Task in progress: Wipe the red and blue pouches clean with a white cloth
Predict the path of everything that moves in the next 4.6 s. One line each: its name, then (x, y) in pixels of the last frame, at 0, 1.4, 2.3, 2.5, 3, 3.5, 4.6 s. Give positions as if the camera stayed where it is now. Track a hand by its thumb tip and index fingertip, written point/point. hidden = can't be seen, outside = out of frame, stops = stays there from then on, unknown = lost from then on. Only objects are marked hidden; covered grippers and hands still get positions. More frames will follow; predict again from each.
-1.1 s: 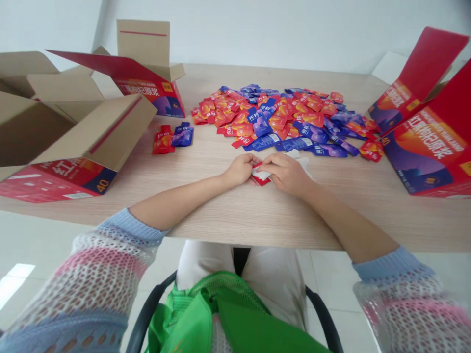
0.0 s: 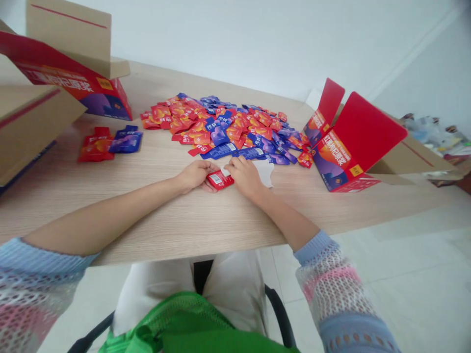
white cloth: (263, 172) (236, 176) (276, 170) (275, 169) (276, 172) stops
red pouch: (219, 179) (226, 180) (217, 176) (184, 142) (128, 112) (124, 132) (122, 137)
left hand: (213, 174)/(222, 172) (220, 179)/(226, 174) (212, 171)/(210, 172) (176, 139)/(173, 137) (107, 116)/(114, 108) (126, 142)/(130, 143) (205, 149)/(212, 137)
right hand: (231, 171)/(225, 170) (244, 173)/(227, 167) (252, 168)/(238, 165) (252, 169)/(238, 163) (251, 171)/(240, 167) (252, 173)/(240, 170) (254, 171)/(245, 160)

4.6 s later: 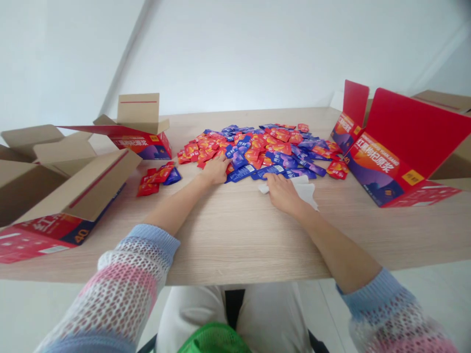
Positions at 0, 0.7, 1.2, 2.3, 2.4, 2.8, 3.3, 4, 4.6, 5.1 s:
white cloth: (303, 189) (300, 188) (266, 192) (279, 195) (282, 190) (283, 192) (269, 196) (244, 213) (252, 196) (238, 207)
red pouch: (227, 168) (241, 189) (242, 200) (242, 214) (243, 212) (244, 210) (242, 208) (241, 208) (244, 209) (245, 212)
left hand: (226, 173)/(232, 161) (242, 193)/(241, 198) (228, 210)/(239, 221) (233, 227)/(247, 193) (234, 227)/(247, 192) (238, 224)/(247, 191) (233, 224)/(247, 195) (238, 219)/(245, 191) (237, 224)/(247, 188) (238, 223)/(246, 188)
right hand: (275, 189)/(264, 178) (272, 180)/(269, 174) (261, 184)/(259, 178) (250, 203)/(238, 205) (254, 199)/(242, 201) (252, 199)/(243, 200) (254, 213)/(234, 222) (242, 209)/(239, 197) (252, 193)/(247, 190) (248, 203)/(238, 207)

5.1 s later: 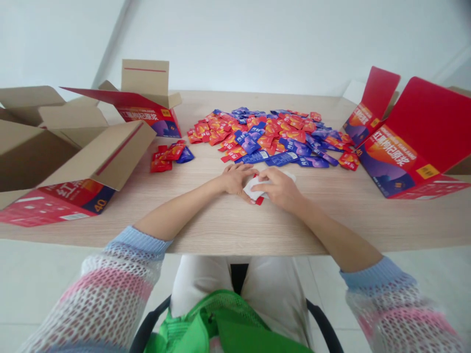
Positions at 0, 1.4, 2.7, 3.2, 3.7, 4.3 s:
white cloth: (255, 188) (294, 188) (251, 193) (296, 169) (251, 186) (261, 177)
right hand: (265, 184)/(254, 188) (257, 187)/(252, 185) (258, 193)/(248, 193) (290, 166)/(281, 160) (254, 190)/(246, 184) (265, 180)/(255, 177)

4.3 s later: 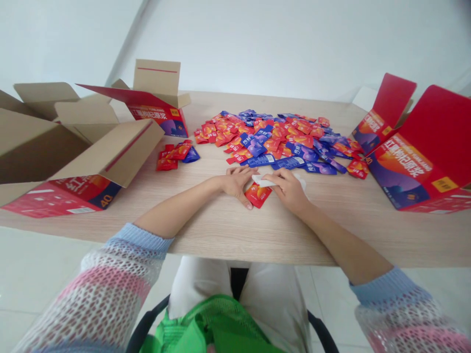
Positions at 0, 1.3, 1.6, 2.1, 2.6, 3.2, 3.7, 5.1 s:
white cloth: (266, 180) (258, 190) (268, 176) (257, 195) (269, 176) (260, 187) (274, 179) (261, 186)
red pouch: (258, 193) (256, 191) (258, 189) (260, 184) (259, 191) (257, 192) (258, 189) (256, 193)
right hand: (270, 185)/(260, 180) (262, 192)/(253, 190) (271, 180)/(265, 175) (263, 195)/(253, 192) (275, 180)/(268, 176) (264, 188)/(255, 187) (281, 179)/(266, 177) (267, 185)/(254, 185)

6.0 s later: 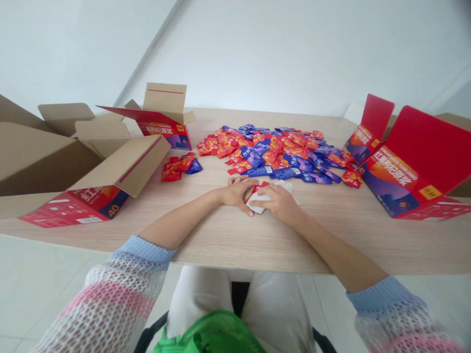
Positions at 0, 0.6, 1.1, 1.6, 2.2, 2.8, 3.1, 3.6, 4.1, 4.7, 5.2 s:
white cloth: (259, 201) (276, 187) (258, 201) (296, 186) (264, 203) (281, 182) (286, 177) (285, 181) (263, 194) (275, 189) (283, 177)
red pouch: (258, 195) (259, 198) (258, 201) (264, 198) (265, 192) (267, 192) (271, 193) (262, 185) (255, 194) (259, 191) (266, 192)
left hand: (253, 217)/(261, 184) (253, 216)/(262, 185) (252, 216)/(261, 184) (258, 215)/(261, 184) (263, 205)/(261, 184) (268, 210)/(261, 180) (278, 212)/(268, 183) (250, 182)/(253, 176) (253, 195)/(262, 190) (254, 191)/(261, 187) (252, 194)/(262, 188)
right hand: (263, 201)/(250, 203) (282, 184)/(269, 184) (259, 200)/(247, 201) (267, 188)/(257, 185) (274, 197)/(257, 202) (286, 183)/(275, 177) (287, 176)/(282, 170) (287, 179)/(280, 170) (269, 194)/(258, 191) (284, 189)/(268, 188) (298, 181)/(279, 172)

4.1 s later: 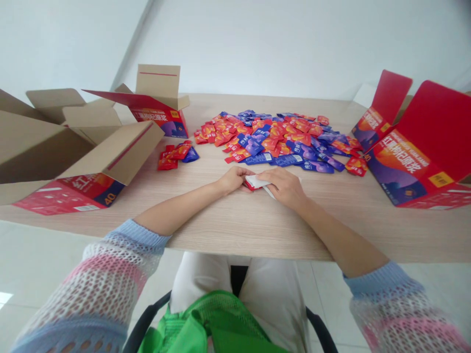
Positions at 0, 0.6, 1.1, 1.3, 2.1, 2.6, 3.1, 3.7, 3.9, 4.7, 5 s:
white cloth: (259, 182) (273, 178) (280, 165) (259, 178) (279, 173) (287, 179) (263, 183) (272, 176) (259, 179) (276, 186) (285, 186)
red pouch: (252, 183) (256, 180) (264, 181) (259, 183) (263, 184) (252, 186) (255, 185) (263, 184) stops
right hand: (266, 183)/(254, 179) (283, 178)/(266, 177) (297, 169)/(277, 159) (276, 179)/(259, 176) (288, 171)/(276, 168) (259, 182)/(247, 177) (274, 183)/(256, 185) (282, 175)/(271, 173) (268, 184)/(257, 180) (284, 185)/(269, 190) (295, 185)/(280, 190)

